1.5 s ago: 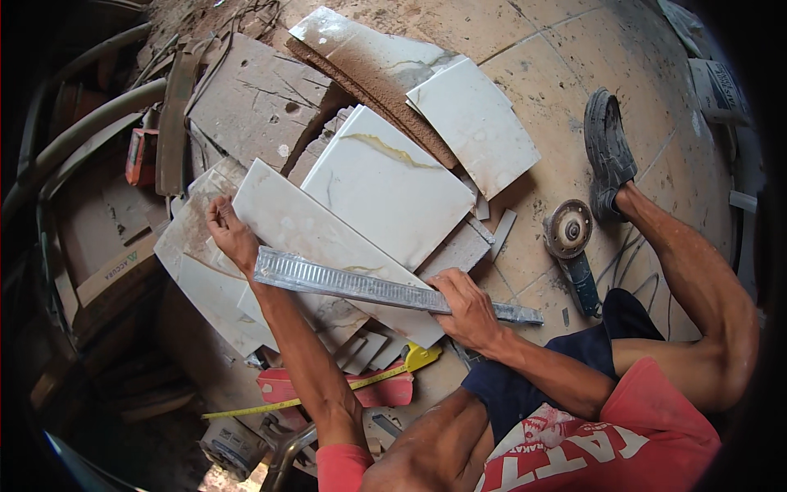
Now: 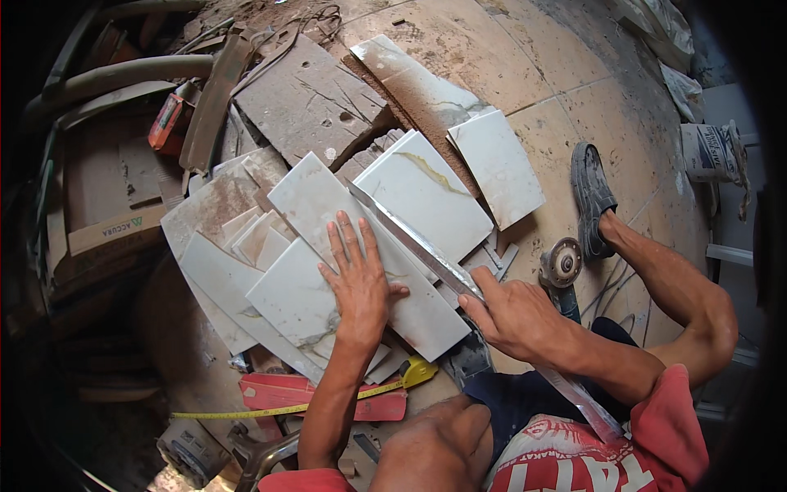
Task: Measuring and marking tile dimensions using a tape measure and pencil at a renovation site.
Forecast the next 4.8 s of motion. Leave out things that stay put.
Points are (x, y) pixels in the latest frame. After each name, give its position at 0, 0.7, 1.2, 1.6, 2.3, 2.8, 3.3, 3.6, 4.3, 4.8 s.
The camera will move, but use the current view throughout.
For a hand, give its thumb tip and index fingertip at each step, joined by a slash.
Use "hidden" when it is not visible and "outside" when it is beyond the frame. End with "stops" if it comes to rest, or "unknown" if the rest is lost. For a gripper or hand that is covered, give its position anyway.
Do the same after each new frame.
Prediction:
long ribbed metal strip: (477, 293) (490, 315) (522, 374) (538, 365) (503, 319) (540, 374) (450, 242) (471, 232) (474, 220) (499, 184)
narrow white marbled tile strip: (366, 256) (366, 256) (366, 256) (366, 256) (366, 256) (366, 256) (366, 256) (366, 256) (375, 254) (311, 368)
left hand: (404, 294)/(360, 221) (400, 296)/(360, 222) (394, 291)/(357, 220) (395, 287)/(354, 216) (398, 291)/(357, 219) (395, 289)/(355, 218) (394, 257)/(329, 230) (396, 243)/(328, 256) (398, 239)/(333, 252) (320, 359)/(291, 358)
right hand: (467, 301)/(483, 286) (486, 331)/(507, 322) (516, 384)/(534, 376) (530, 377)/(544, 364) (455, 294)/(472, 278) (536, 384)/(548, 370) (480, 258)/(479, 231) (464, 242)/(467, 232) (474, 248)/(478, 239) (486, 192)/(495, 193)

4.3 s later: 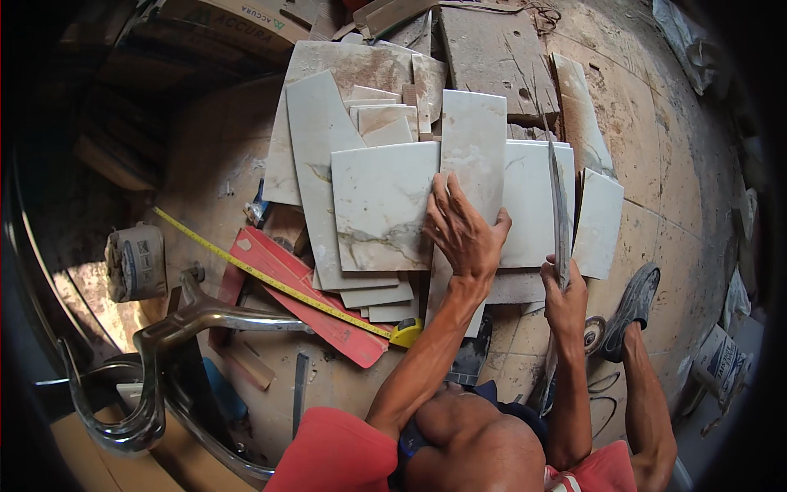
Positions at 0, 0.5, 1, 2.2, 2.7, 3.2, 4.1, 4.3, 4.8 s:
long ribbed metal strip: (562, 246) (595, 236) (576, 235) (566, 230) (595, 178) (581, 113) (574, 223) (564, 224) (610, 223)
narrow white marbled tile strip: (467, 209) (333, 260) (305, 275) stops
large white tile with broad grey veins: (430, 205) (430, 205) (430, 205) (457, 199) (463, 146) (472, 69) (480, 68) stops
large white tile with grey and gold veins: hidden hidden hidden hidden (457, 208) (457, 208) (457, 208) (450, 207) (497, 202)
left hand: (497, 212)/(446, 176) (356, 256)/(322, 237) (313, 261)/(277, 254) (356, 227)/(334, 218) (318, 151)/(310, 149) (368, 68)/(346, 67) (345, 209)/(322, 210) (336, 203)/(320, 207) (405, 185)/(387, 185)
right hand: (547, 267)/(552, 263) (585, 233)/(586, 241) (563, 228)/(571, 229) (554, 228)/(572, 220) (572, 167)/(583, 171) (559, 90)/(567, 100) (562, 218)/(565, 219) (555, 218)/(558, 222) (597, 215)/(599, 218)

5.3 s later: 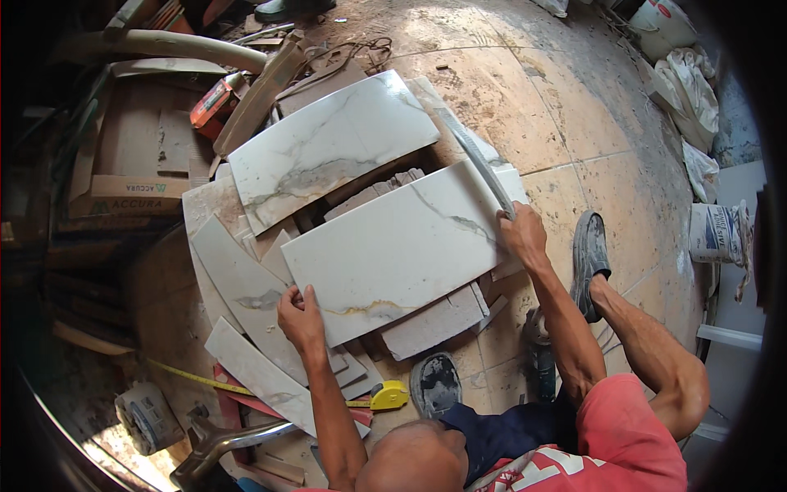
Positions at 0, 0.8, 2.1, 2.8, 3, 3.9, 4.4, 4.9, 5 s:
long ribbed metal strip: (512, 215) (562, 224) (399, 370) (445, 313) (446, 304) (441, 316) (441, 324) (444, 316) (443, 315)
narrow white marbled tile strip: (278, 384) (286, 378) (269, 400) (410, 258) (405, 249) (405, 253) stops
large white tile with grey and gold veins: (396, 252) (417, 242) stops
left hand: (311, 286)/(299, 289) (278, 384)/(256, 393) (239, 397)/(251, 393) (362, 253)/(373, 270) (348, 238)/(358, 241) (357, 184)/(335, 206) stops
right hand: (501, 216)/(513, 215) (530, 217)/(528, 218) (403, 383)/(398, 368) (468, 359)/(472, 326) (472, 347)/(474, 314) (461, 349)/(470, 318) (444, 343)/(466, 319) (452, 340)/(467, 319) (453, 340)/(467, 320)

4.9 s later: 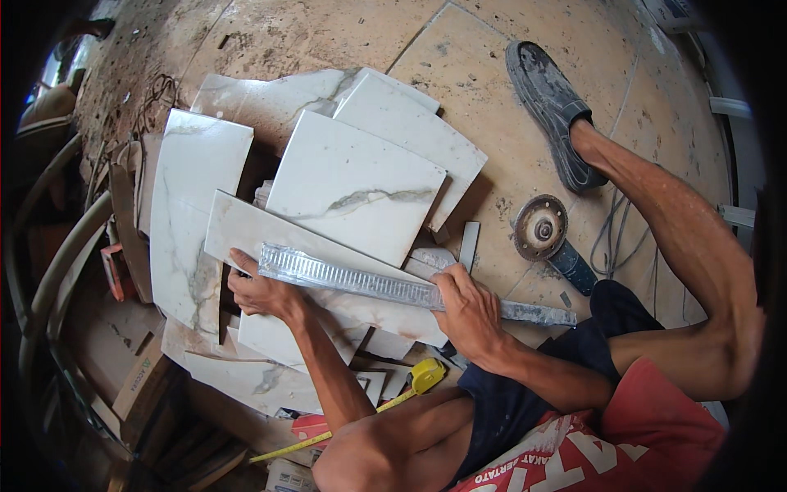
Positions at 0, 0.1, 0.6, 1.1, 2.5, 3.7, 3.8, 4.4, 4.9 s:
long ribbed metal strip: (412, 294) (409, 295) (407, 296) (449, 304) (439, 313) stops
right hand: (438, 310)/(438, 281) (439, 310)/(437, 285) (438, 312)/(437, 287) (475, 316)/(479, 287) (474, 325)/(464, 288) (482, 320)/(467, 290) stops

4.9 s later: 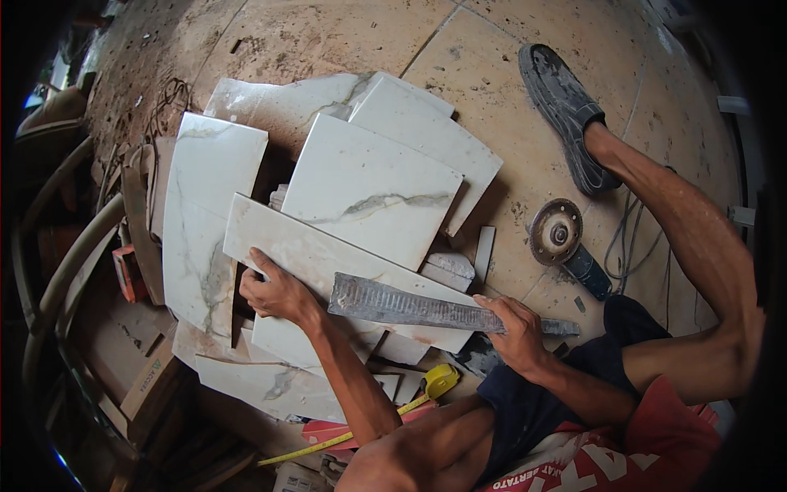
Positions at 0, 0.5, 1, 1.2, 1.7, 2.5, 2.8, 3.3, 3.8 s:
long ribbed metal strip: (453, 316) (453, 315) (543, 212) (500, 82) (454, 273) (487, 301) (571, 338) (655, 228) (528, 201)
narrow white marbled tile strip: (349, 271) (347, 273) (340, 272) (338, 275) (338, 275) (338, 275) (338, 275) (337, 287) (259, 410)
left hand: (253, 249)/(257, 269) (253, 251)/(239, 272) (262, 246)/(249, 241) (266, 242)/(251, 238) (277, 228)/(254, 236) (283, 223)/(253, 235) (285, 219)/(249, 239) (262, 224)/(250, 242) (207, 348)/(220, 331)
right hand: (493, 326)/(481, 296) (492, 328)/(480, 298) (508, 293)/(520, 254) (396, 124)/(444, 74) (429, 284)/(441, 249) (470, 310)/(481, 280) (565, 355)/(574, 329) (624, 268)/(606, 174) (438, 228)/(424, 184)

